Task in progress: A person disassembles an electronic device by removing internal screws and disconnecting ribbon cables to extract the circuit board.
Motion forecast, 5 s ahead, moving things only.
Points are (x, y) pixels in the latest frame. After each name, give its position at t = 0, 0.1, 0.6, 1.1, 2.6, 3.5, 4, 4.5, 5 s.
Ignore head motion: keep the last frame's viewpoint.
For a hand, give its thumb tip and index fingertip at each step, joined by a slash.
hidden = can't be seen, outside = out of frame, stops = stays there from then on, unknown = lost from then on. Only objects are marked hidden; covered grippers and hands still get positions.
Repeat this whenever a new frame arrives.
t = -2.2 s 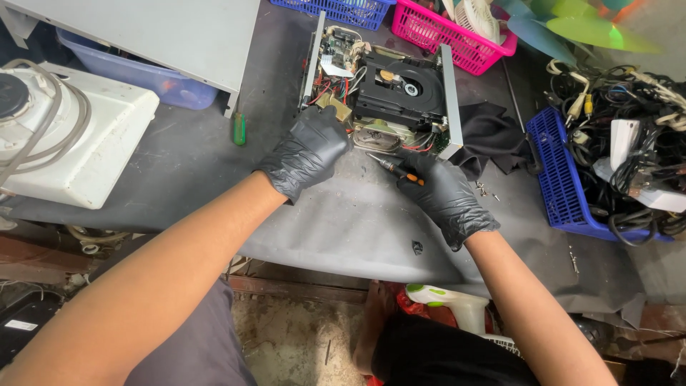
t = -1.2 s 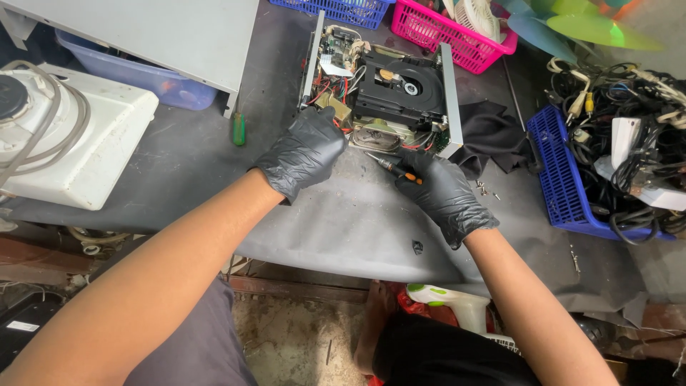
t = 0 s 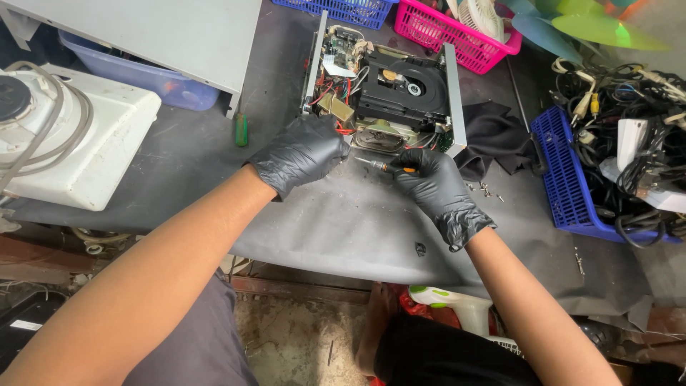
left hand: (337, 156)/(329, 151) (339, 156)/(329, 153) (340, 157)/(330, 154) (337, 156)/(329, 155) (345, 157)/(338, 151) (363, 140)/(359, 125) (353, 120)/(330, 80) (339, 85)/(341, 100) (347, 101)/(345, 86)

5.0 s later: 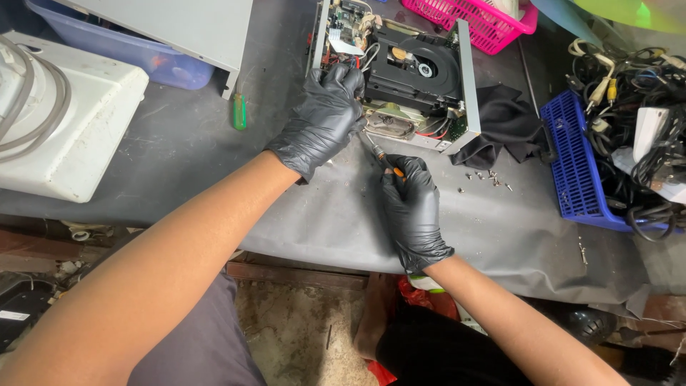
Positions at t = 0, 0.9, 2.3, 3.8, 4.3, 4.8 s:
black and orange screwdriver: (389, 165) (379, 170) (367, 172) (366, 176) (370, 167) (372, 167)
left hand: (351, 86)/(348, 69) (358, 112)/(346, 75) (368, 117)/(365, 104) (353, 116)/(367, 78) (353, 109)/(370, 80) (352, 115)/(366, 87)
right hand: (392, 173)/(386, 161) (383, 170)/(376, 166) (368, 167)/(366, 165) (365, 179)/(366, 166) (360, 166)/(370, 155) (375, 180)/(368, 169)

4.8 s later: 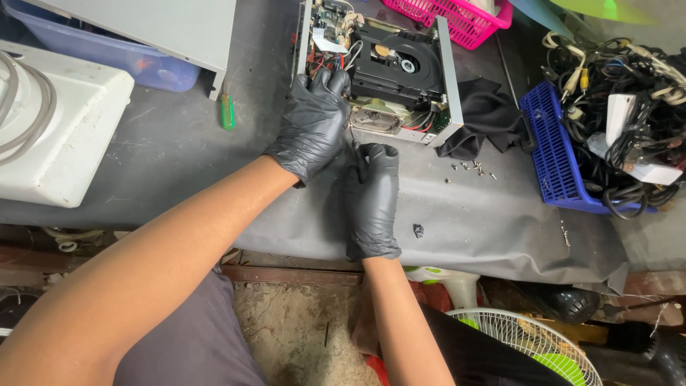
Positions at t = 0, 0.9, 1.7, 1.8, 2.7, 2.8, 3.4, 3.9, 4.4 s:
left hand: (336, 111)/(349, 83) (344, 105)/(350, 84) (360, 74)/(343, 76) (360, 76)/(342, 77) (354, 93)/(344, 82) (352, 91)/(345, 82) (359, 84)/(345, 79) (350, 89)/(348, 85) (358, 80)/(342, 79)
right hand: (362, 173)/(355, 163) (354, 153)/(354, 155) (352, 158)/(353, 142) (354, 161)/(353, 144) (352, 160)/(357, 141) (353, 164)/(354, 146) (352, 162)/(355, 144) (361, 163)/(361, 142) (346, 154)/(347, 152)

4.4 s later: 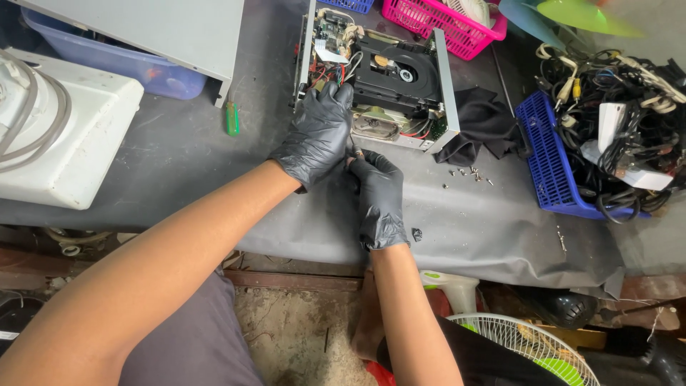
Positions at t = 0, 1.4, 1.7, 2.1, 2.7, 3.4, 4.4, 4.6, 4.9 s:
left hand: (361, 89)/(345, 88) (357, 108)/(350, 101) (362, 88)/(348, 87) (359, 96)/(348, 93) (359, 95)/(348, 92) (345, 107)/(353, 100) (354, 93)/(339, 88) (354, 101)/(346, 93) (352, 97)/(345, 95)
right hand: (348, 160)/(349, 157) (355, 155)/(353, 154) (348, 163)/(357, 141) (351, 159)/(351, 146) (356, 159)/(356, 145) (364, 147)/(369, 164) (353, 166)/(357, 145) (351, 151)/(351, 146) (359, 156)/(361, 152)

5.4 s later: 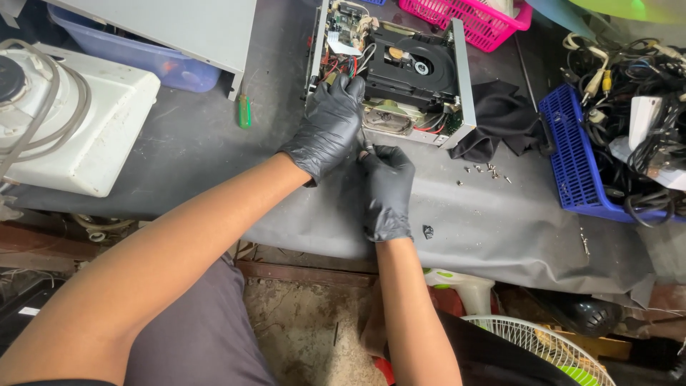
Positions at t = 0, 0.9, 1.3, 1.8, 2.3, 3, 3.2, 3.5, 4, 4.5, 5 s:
right hand: (359, 150)/(362, 151) (361, 153)/(360, 155) (359, 161)/(363, 147) (367, 159)/(370, 150) (368, 157)/(368, 157) (359, 145)/(357, 144) (371, 161)/(373, 150) (362, 152)/(362, 156) (357, 157)/(361, 154) (367, 162)/(371, 149) (364, 146)/(363, 144)

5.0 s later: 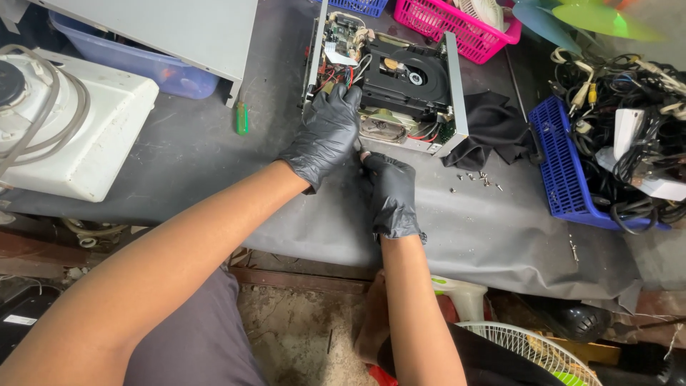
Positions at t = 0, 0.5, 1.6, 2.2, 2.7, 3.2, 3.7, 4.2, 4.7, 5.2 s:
left hand: (354, 103)/(357, 94) (355, 108)/(358, 98) (367, 96)/(355, 91) (357, 106)/(358, 97) (360, 103)/(356, 98) (358, 106)/(356, 97) (356, 108)/(356, 95) (362, 103)/(356, 93) (367, 92)/(352, 87) (363, 97)/(351, 93)
right hand: (361, 153)/(360, 152) (360, 164)/(359, 155) (357, 155)/(358, 150) (357, 153)/(359, 151) (360, 161)/(364, 146) (355, 148)/(354, 147) (360, 168)/(360, 143) (360, 167)/(363, 145) (353, 153)/(356, 144) (358, 157)/(361, 162)

